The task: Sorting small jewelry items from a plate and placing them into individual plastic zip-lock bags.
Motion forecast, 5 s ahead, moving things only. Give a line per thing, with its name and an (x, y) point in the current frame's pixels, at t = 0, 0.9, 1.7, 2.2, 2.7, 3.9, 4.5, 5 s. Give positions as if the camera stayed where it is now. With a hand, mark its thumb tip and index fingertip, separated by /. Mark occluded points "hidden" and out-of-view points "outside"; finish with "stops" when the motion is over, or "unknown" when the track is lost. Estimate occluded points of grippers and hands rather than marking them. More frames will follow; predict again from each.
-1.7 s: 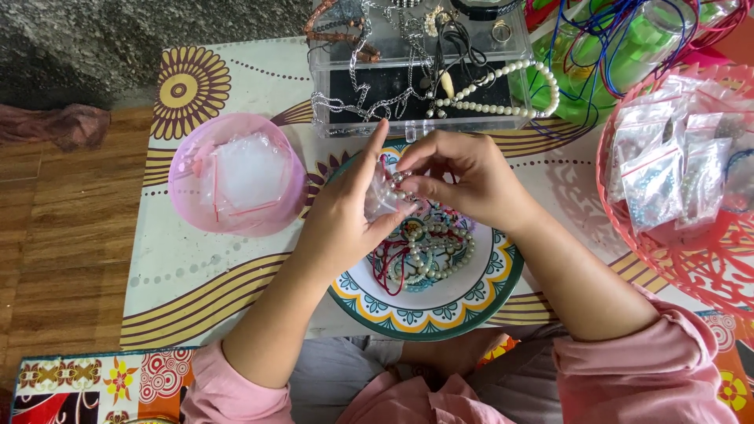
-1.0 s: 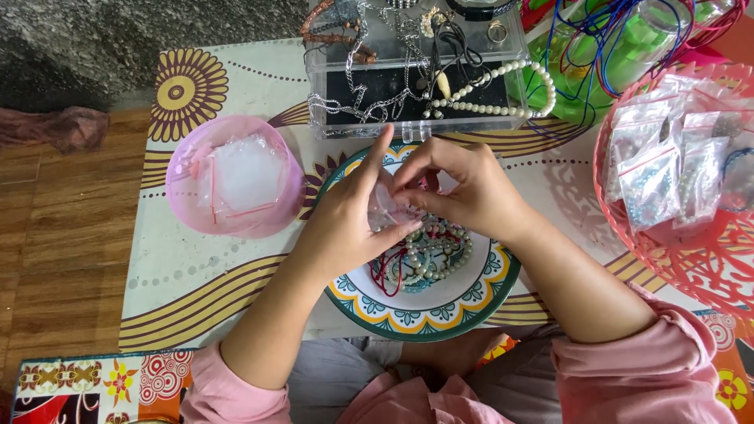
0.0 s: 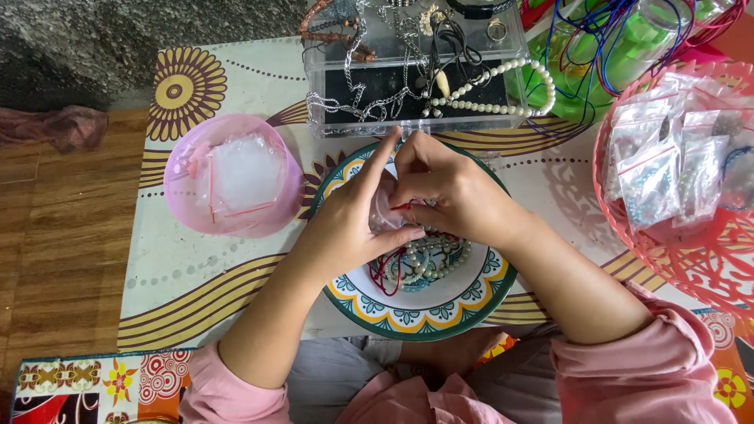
small clear zip-lock bag: (384, 207) (383, 204) (376, 201) (375, 199) (377, 203) (390, 206) (487, 220) (717, 220)
pearl bracelet with red cord: (389, 212) (385, 213) (376, 213) (373, 212) (376, 211) (389, 212) (487, 226) hidden
left hand: (416, 234)/(391, 132) (385, 191)/(382, 164) (371, 171)/(374, 165) (371, 169)/(373, 167) (377, 176)/(378, 171) (391, 190)/(391, 190) (473, 229)/(435, 230) (670, 220)/(677, 219)
right hand: (402, 217)/(397, 209) (404, 191)/(393, 170) (396, 189)/(389, 166) (394, 188)/(387, 167) (395, 196)/(387, 187) (404, 190)/(406, 178) (508, 197)/(517, 190) (752, 202)/outside

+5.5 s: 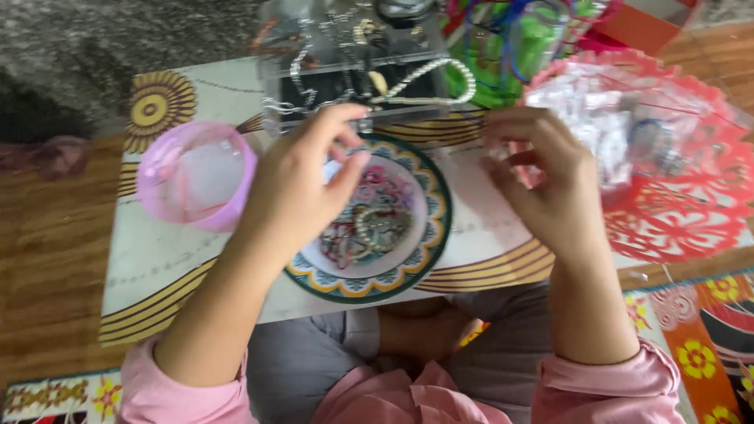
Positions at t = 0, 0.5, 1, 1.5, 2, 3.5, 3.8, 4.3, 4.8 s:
clear zip-lock bag with red strip: hidden hidden (208, 164) (272, 166) (333, 174) (314, 157) (347, 176) (335, 181) (326, 173)
left hand: (359, 161)/(361, 111) (206, 195)/(198, 167) (191, 187)/(194, 183) (259, 181)/(253, 157) (315, 184)/(334, 171) (333, 169)/(320, 176) (349, 182)/(327, 130) (360, 215)/(339, 142) (344, 188)/(336, 129)
right hand: (483, 165)/(488, 140) (234, 176)/(210, 179) (227, 171)/(212, 175) (392, 169)/(379, 170) (417, 194)/(389, 174) (357, 178)/(354, 164) (384, 157)/(371, 146) (355, 167)/(355, 161) (349, 188)/(345, 178)

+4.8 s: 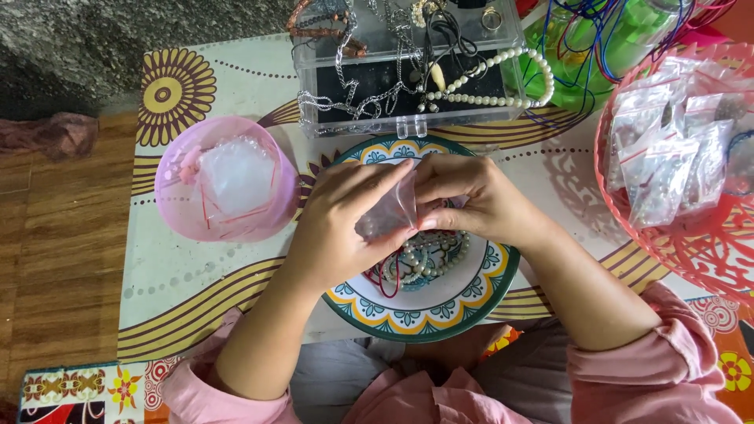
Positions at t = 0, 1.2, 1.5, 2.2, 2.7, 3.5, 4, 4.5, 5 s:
clear zip-lock bag with red strip: (391, 208) (391, 175) (398, 189) (391, 224) (365, 198) (371, 202) (381, 210) stops
white pearl bracelet with dark red cord: (442, 253) (442, 253) (442, 253) (442, 253) (440, 246) (442, 206) (458, 194) (425, 203) (405, 199)
left hand: (410, 225)/(410, 161) (347, 171)/(318, 117) (338, 160)/(313, 124) (422, 258)/(418, 184) (409, 221)/(381, 155) (413, 223)/(389, 160) (421, 238)/(402, 169) stops
right hand: (418, 228)/(411, 212) (436, 186)/(428, 179) (454, 189)/(442, 187) (427, 240)/(429, 236) (448, 231)/(432, 220) (460, 230)/(424, 180) (512, 208)/(501, 163) (441, 219)/(425, 182) (438, 195)/(442, 167)

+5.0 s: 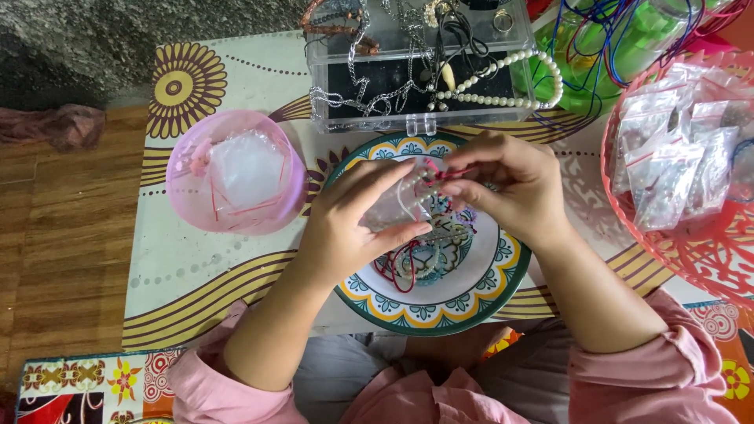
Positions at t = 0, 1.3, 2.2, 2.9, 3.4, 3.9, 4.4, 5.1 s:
clear zip-lock bag with red strip: (396, 200) (390, 219) (404, 202) (410, 204) (412, 204) (410, 216) stops
white pearl bracelet with dark red cord: (412, 194) (391, 229) (407, 206) (411, 213) (415, 216) (410, 225) stops
left hand: (428, 228)/(412, 162) (396, 196)/(392, 163) (402, 192)/(397, 174) (397, 188)/(405, 169) (418, 204)/(410, 181) (415, 203)/(411, 201) (416, 206)/(412, 206) (416, 200)/(412, 200)
right hand: (447, 189)/(452, 162) (449, 221)/(419, 199) (435, 184)/(435, 177) (434, 183)/(431, 184) (422, 192)/(419, 172) (419, 209)/(407, 195) (425, 212)/(420, 201) (432, 201)/(416, 190)

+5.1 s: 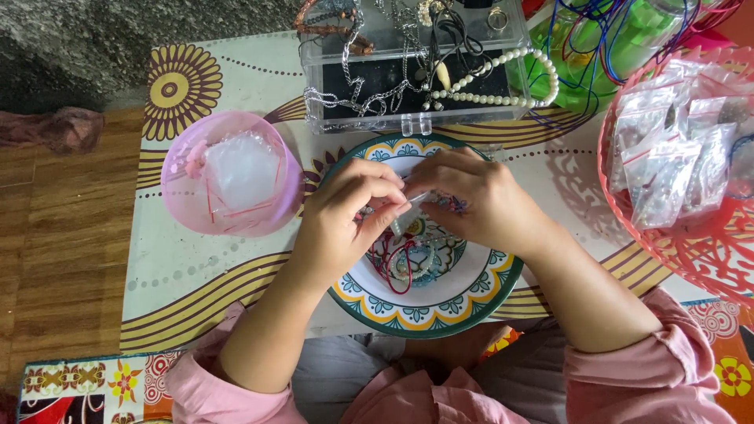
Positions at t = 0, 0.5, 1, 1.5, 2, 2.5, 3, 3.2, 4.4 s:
clear zip-lock bag with red strip: (406, 213) (412, 215) (403, 224) (426, 197) (401, 206) (338, 158) (341, 163) (378, 181) (382, 204)
white pearl bracelet with dark red cord: (404, 224) (409, 223) (401, 233) (421, 210) (401, 219) (335, 172) (338, 175) (375, 195) (380, 218)
pearl bracelet with pink charm: hidden hidden hidden hidden (369, 221) (373, 220) (382, 203) (420, 178) (416, 183)
left hand: (411, 200)/(406, 201) (413, 205)/(410, 203) (403, 198)/(410, 195) (406, 208)/(411, 193) (406, 213)/(405, 196) (338, 156)/(324, 127) (337, 157)/(326, 128) (369, 172)/(371, 141) (374, 174)/(382, 157)
right hand: (428, 201)/(411, 190) (431, 202)/(419, 202) (414, 226)/(412, 221) (427, 206)/(422, 199) (425, 212)/(415, 203) (412, 211)/(383, 215) (398, 196)/(392, 192) (428, 164)/(416, 152) (429, 177)/(419, 166)

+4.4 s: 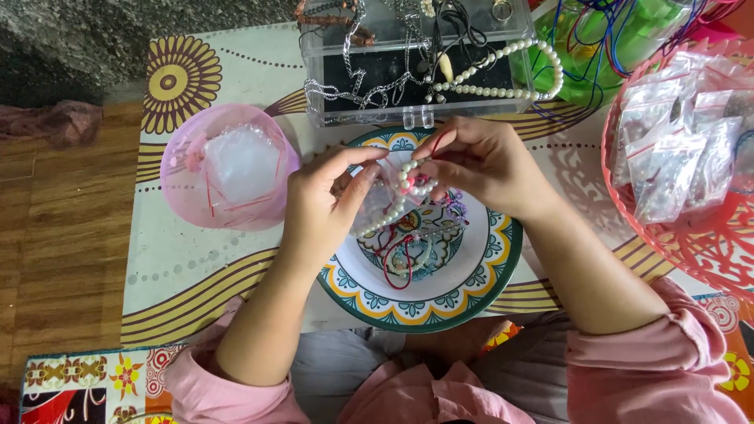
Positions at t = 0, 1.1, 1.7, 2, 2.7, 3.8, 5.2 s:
clear zip-lock bag with red strip: (382, 198) (401, 198) (397, 200) (399, 204) (399, 204) stops
white pearl bracelet with dark red cord: (379, 212) (397, 210) (395, 210) (397, 213) (396, 213) (390, 212) (392, 220)
pearl bracelet with pink charm: (416, 177) (421, 190) (410, 192) (407, 205) (399, 208) (385, 209) (397, 204)
left hand: (373, 168)/(382, 151) (393, 183)/(393, 181) (392, 184)/(390, 183) (399, 185)/(395, 189) (395, 182)/(396, 189) (387, 177)/(384, 183) (399, 200)/(398, 163)
right hand: (429, 171)/(419, 160) (414, 192)/(421, 165) (431, 190)/(414, 177) (416, 202)/(409, 192) (409, 197)/(399, 194) (420, 201)/(401, 210) (417, 184)/(415, 150)

